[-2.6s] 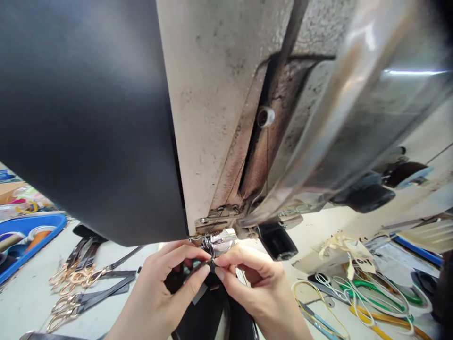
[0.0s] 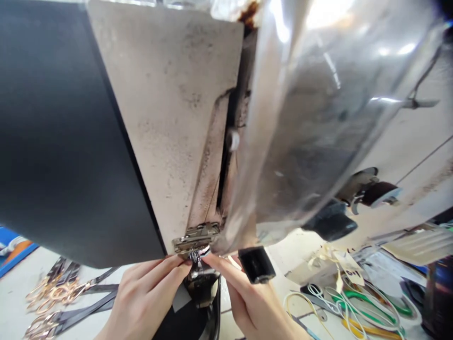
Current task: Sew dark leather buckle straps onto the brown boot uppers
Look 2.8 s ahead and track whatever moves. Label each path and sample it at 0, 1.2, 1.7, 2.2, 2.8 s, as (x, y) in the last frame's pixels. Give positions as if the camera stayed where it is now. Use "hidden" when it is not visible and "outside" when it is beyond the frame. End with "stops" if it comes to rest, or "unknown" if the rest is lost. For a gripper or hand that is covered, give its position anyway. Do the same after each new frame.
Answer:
small dark leather strap: hidden hidden hidden (209, 297) (206, 315)

